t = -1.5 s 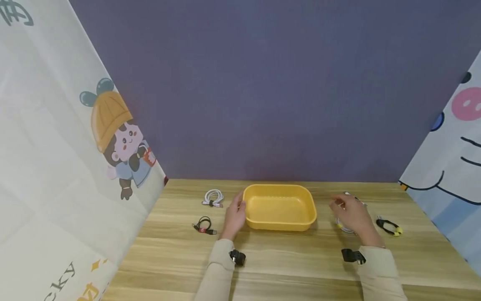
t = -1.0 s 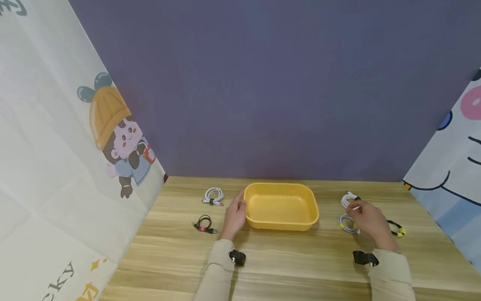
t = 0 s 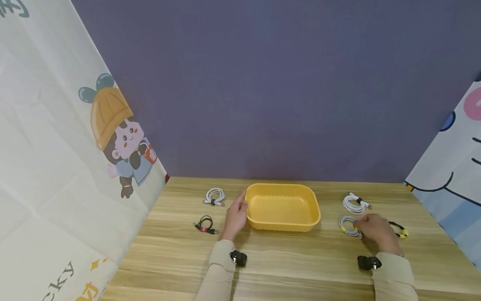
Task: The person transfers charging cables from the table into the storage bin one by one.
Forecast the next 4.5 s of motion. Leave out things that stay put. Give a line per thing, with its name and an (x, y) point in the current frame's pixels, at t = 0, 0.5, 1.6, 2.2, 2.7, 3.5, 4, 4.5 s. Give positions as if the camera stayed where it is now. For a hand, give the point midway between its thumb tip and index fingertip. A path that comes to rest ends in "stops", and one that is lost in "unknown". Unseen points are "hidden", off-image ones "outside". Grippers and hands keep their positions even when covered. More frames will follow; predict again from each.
gray coiled cable with yellow tie: (349, 226) (346, 223) (334, 207) (326, 204) (320, 203) (314, 203) (308, 205) (304, 209)
right hand: (363, 228) (360, 225) (347, 206) (338, 203) (333, 203) (326, 204) (321, 206) (317, 208)

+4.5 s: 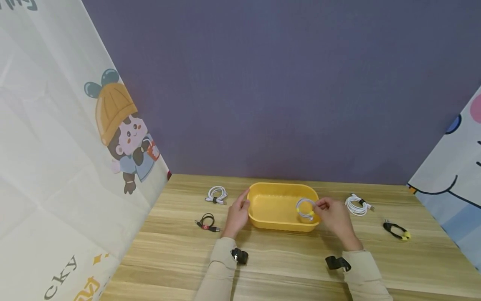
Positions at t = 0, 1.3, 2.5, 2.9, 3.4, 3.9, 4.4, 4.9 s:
gray coiled cable with yellow tie: (306, 209) (302, 216) (301, 218) stops
right hand: (319, 208) (310, 213) (312, 215) (313, 213) (313, 215) (313, 215) (312, 215) (310, 212)

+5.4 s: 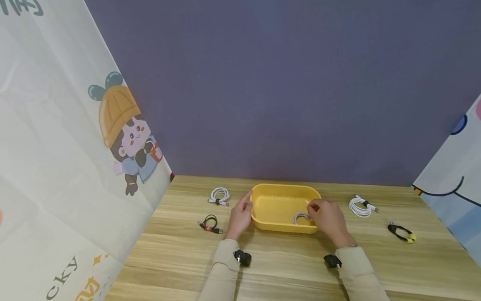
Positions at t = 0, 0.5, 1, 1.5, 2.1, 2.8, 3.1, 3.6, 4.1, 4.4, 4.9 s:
white coiled cable with black tie: (362, 207) (362, 207) (362, 207) (362, 207) (360, 206) (359, 205) (359, 205) (357, 209) (355, 212) stops
right hand: (312, 209) (317, 203) (329, 200) (341, 201) (352, 204) (358, 208) (358, 208) (357, 213) (355, 215) (354, 218) (355, 220)

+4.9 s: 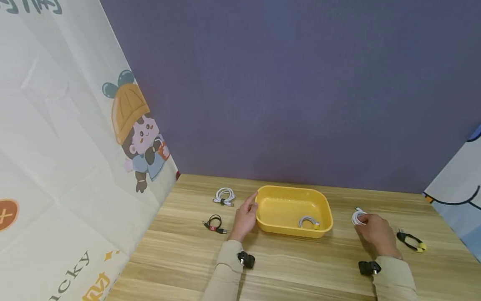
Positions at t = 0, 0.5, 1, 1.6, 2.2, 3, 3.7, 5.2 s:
white coiled cable with black tie: (361, 217) (360, 218) (359, 219) (358, 218) (358, 218) (355, 212) (351, 208) (339, 198)
right hand: (362, 225) (361, 226) (360, 226) (361, 225) (363, 223) (360, 217) (357, 214) (343, 205)

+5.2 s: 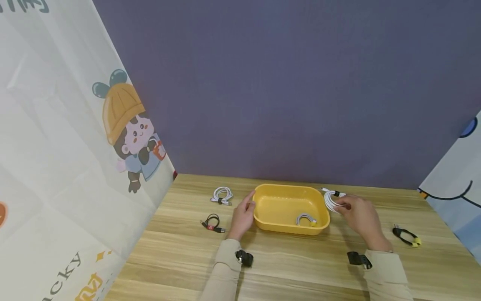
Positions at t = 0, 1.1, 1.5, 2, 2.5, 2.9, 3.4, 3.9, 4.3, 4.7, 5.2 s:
white coiled cable with black tie: (334, 201) (324, 200) (319, 201) (312, 203) (308, 202) (305, 201) (303, 201) (303, 201) (302, 201) (301, 202) (302, 204)
right hand: (338, 208) (328, 208) (324, 209) (317, 210) (313, 209) (310, 208) (307, 207) (306, 207) (305, 207) (305, 208) (306, 211)

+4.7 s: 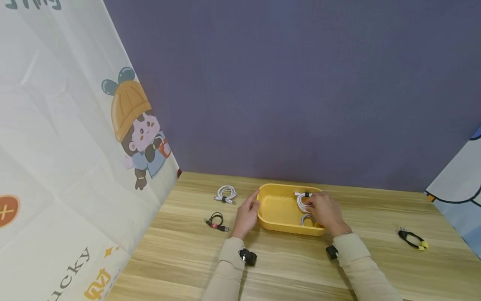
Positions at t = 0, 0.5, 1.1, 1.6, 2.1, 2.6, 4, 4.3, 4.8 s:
right hand: (308, 209) (309, 212) (311, 203) (313, 202) (325, 195) (348, 201) (413, 216) (424, 227) (431, 242)

